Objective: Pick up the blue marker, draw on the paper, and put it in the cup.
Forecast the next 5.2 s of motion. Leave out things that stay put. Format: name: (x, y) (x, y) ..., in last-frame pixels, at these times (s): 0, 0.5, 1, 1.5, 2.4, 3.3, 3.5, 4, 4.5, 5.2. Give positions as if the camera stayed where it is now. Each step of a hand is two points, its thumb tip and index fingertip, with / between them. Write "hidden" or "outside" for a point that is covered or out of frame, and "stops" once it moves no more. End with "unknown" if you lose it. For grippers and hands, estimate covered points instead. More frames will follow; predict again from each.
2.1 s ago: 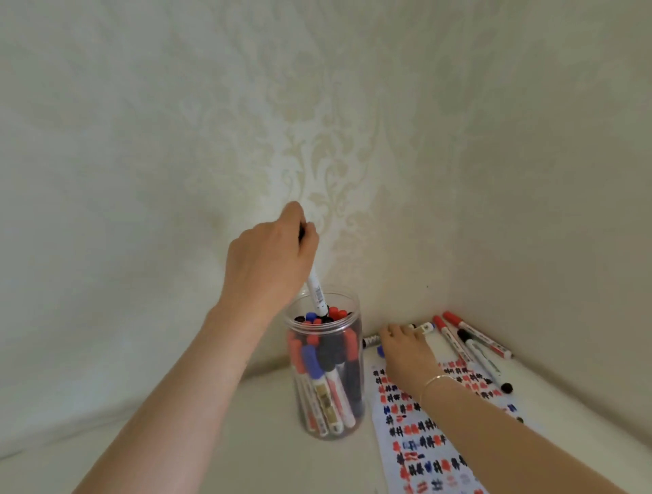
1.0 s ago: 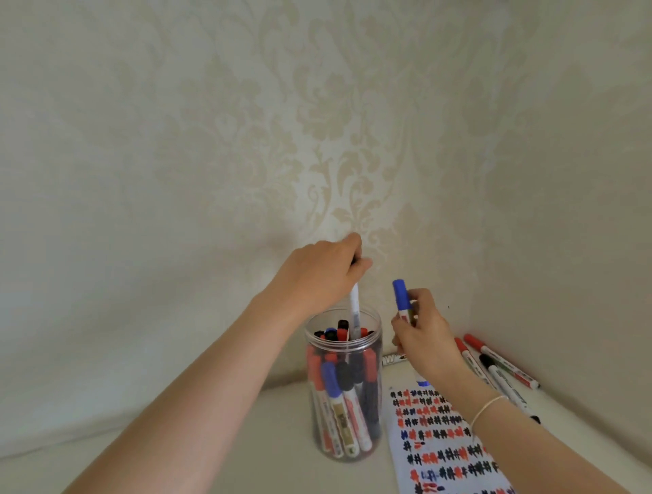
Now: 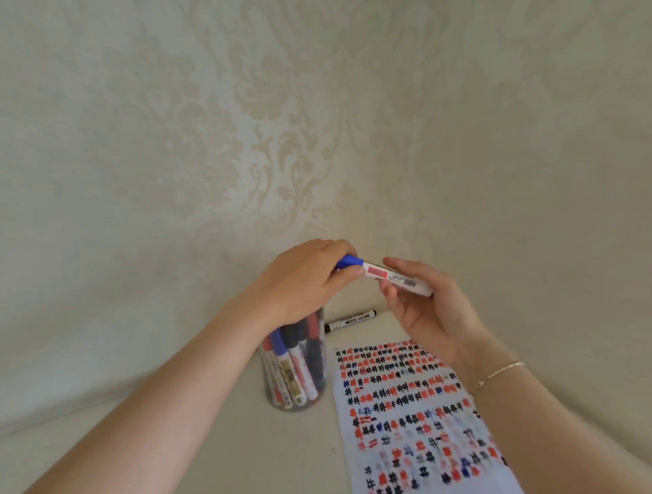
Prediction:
blue-capped white marker: (386, 275) (404, 314) (423, 322) (447, 399) (440, 440) (455, 423) (471, 374) (425, 376) (395, 359) (312, 260)
left hand: (365, 265)/(358, 263) (402, 336)/(389, 369) (392, 359)/(363, 390) (379, 396)/(367, 391) (380, 404)/(364, 404) (380, 395)/(371, 404) (392, 394)/(385, 399) (401, 403)/(400, 386) (384, 372)/(386, 392) (312, 247)/(260, 235)
right hand: (391, 267)/(380, 266) (365, 322)/(388, 328) (386, 321)/(404, 331) (394, 408)/(407, 411) (406, 455)/(420, 462) (408, 427)/(427, 441) (420, 352)/(431, 365) (401, 366)/(409, 378) (410, 311)/(416, 334) (352, 244)/(351, 262)

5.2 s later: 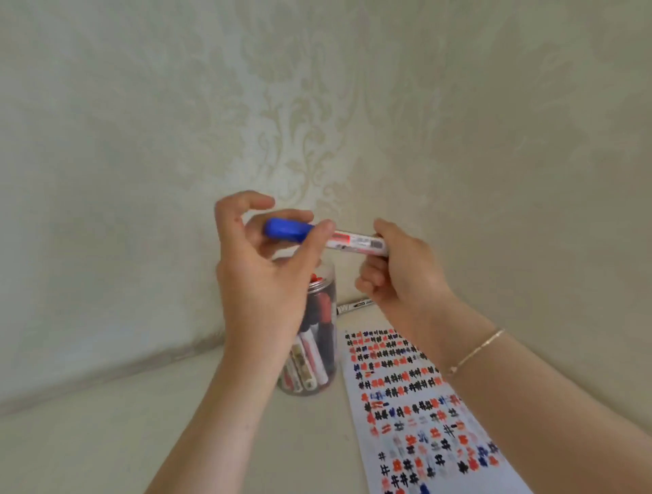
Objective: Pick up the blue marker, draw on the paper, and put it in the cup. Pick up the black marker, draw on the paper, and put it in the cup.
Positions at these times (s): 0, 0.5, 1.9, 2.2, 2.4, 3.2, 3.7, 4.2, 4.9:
blue-capped white marker: (331, 238) (300, 235) (288, 226) (292, 247) (297, 258) hidden hidden hidden hidden
black-capped white marker: (356, 306) (356, 306) (356, 306) (356, 306) (356, 306) (356, 306) (362, 301) (407, 321) (488, 334)
left hand: (334, 223)/(277, 208) (314, 198)/(296, 190) (291, 188)/(279, 178) (299, 209)/(290, 200) (310, 228)/(301, 215) (329, 270)/(333, 245) (333, 271)/(332, 245) (400, 332)/(386, 329) (474, 390)/(421, 410)
right hand: (372, 222)/(371, 242) (333, 257)/(330, 262) (305, 282)/(319, 290) (312, 283)/(310, 291) (313, 282)/(306, 288) (364, 312)/(339, 294) (350, 301)/(341, 289) (421, 326)/(411, 314) (422, 356)/(448, 367)

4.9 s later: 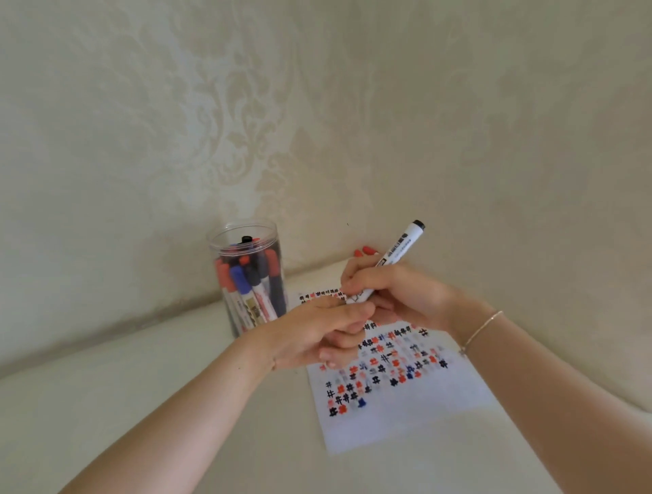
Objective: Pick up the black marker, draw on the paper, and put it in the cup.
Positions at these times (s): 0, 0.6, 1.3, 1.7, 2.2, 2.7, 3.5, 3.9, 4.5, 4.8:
black-capped white marker: hidden (392, 356) (359, 355) (362, 353) (363, 351) (351, 323) (308, 285) (289, 251) (188, 126) (165, 124)
left hand: (378, 308)/(339, 329) (363, 334)/(343, 341) (367, 340)/(337, 345) (366, 339)/(337, 344) (366, 339)/(337, 345) (366, 332)/(341, 335) (352, 310)/(352, 320) (343, 297)/(340, 317) (231, 162)/(227, 164) (216, 137)/(198, 126)
right hand: (343, 290)/(360, 294) (366, 347)/(378, 354) (374, 354)/(388, 363) (376, 357)/(389, 364) (375, 357)/(388, 363) (369, 295)/(373, 302) (357, 275)/(349, 288) (350, 277)/(348, 285) (273, 188)/(261, 222) (241, 189)/(253, 225)

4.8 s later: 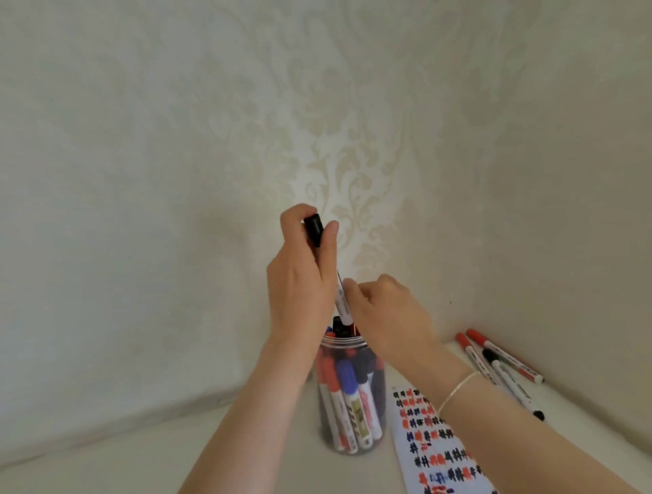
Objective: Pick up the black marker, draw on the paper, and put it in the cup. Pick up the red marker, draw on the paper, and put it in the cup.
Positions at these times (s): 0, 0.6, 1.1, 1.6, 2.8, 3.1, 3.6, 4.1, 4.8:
black-capped white marker: (333, 275) (353, 278) (352, 325) hidden hidden hidden hidden hidden hidden
red-capped white marker: (477, 360) (477, 360) hidden hidden (462, 350) (492, 325) (553, 379) (539, 461) (560, 493)
left hand: (334, 224)/(317, 213) (366, 235)/(349, 226) (364, 301)/(359, 297) (374, 276)/(373, 282) (471, 370)/(462, 344) (472, 346)/(493, 386) (561, 466)/outside (487, 451)/(475, 479) (472, 453)/(464, 482)
right hand: (349, 274)/(358, 318) (350, 308)/(358, 310) (362, 327)/(362, 335) (456, 354)/(451, 334) (477, 312)/(487, 322) (458, 334)/(480, 351) (502, 434)/(565, 465) outside outside

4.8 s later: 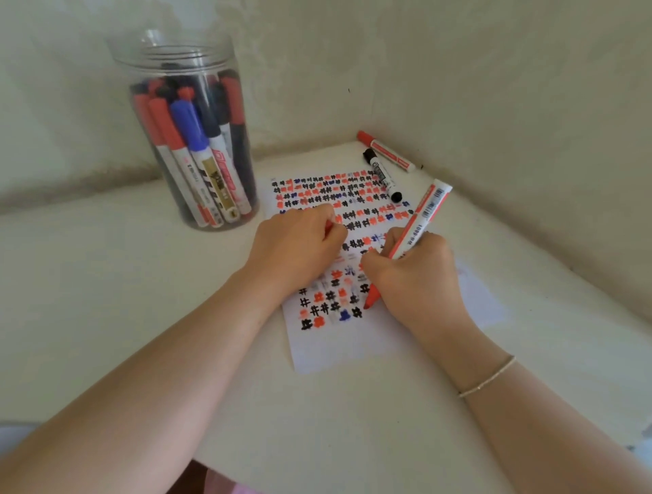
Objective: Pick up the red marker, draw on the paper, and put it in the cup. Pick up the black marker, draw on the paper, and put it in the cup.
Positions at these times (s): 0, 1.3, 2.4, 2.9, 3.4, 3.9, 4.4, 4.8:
red-capped white marker: (409, 242) (421, 237) (372, 200) (325, 200) outside outside outside outside
black-capped white marker: (382, 175) (382, 175) (382, 175) (382, 175) (382, 175) (382, 175) (365, 168) (357, 145)
left hand: (339, 213)/(328, 238) (341, 211)/(332, 234) (336, 192)/(346, 203) (303, 179)/(296, 195) outside outside outside outside
right hand: (374, 262)/(388, 263) (377, 250)/(393, 259) (415, 143)/(400, 180) (336, 156)/(341, 188) outside/(245, 41) (354, 191)/(372, 150) (368, 180)/(360, 165) (352, 162)/(359, 116)

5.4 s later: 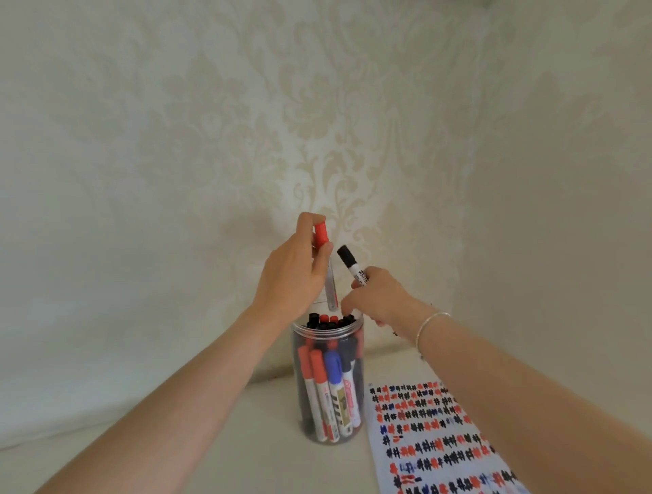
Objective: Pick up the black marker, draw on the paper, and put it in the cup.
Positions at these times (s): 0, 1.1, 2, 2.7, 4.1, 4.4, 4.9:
red-capped white marker: (327, 267) (321, 288) hidden hidden hidden hidden hidden
black-capped white marker: (366, 286) (361, 304) (380, 294) (477, 325) outside outside outside
left hand: (331, 241)/(324, 220) (321, 263)/(321, 246) (331, 274)/(347, 248) (466, 347)/(448, 372) (450, 450)/(428, 464) stops
right hand: (341, 307)/(351, 292) (353, 321)/(354, 314) (361, 284)/(358, 294) (417, 322)/(443, 336) outside outside outside

